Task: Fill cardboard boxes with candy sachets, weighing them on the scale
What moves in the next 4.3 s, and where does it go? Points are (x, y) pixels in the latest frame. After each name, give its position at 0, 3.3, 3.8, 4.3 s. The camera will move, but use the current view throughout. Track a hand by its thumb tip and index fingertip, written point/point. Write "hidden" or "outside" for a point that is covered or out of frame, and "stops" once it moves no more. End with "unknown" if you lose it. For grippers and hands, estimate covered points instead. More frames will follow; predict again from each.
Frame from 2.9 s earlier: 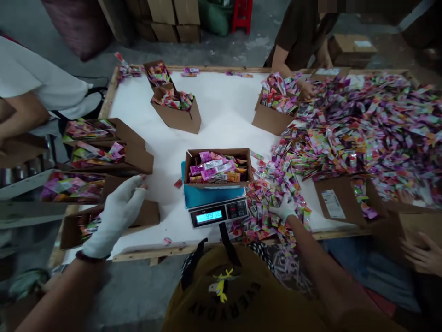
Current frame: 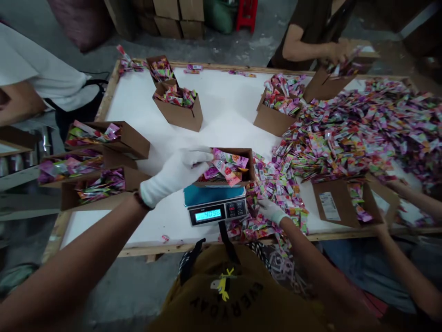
open cardboard box of mostly purple candy sachets: (221, 168) hidden (125, 233) (123, 232)
right hand: (259, 208)/(256, 206) (263, 196)/(263, 192) (274, 191)/(271, 188) (259, 205)/(261, 188)

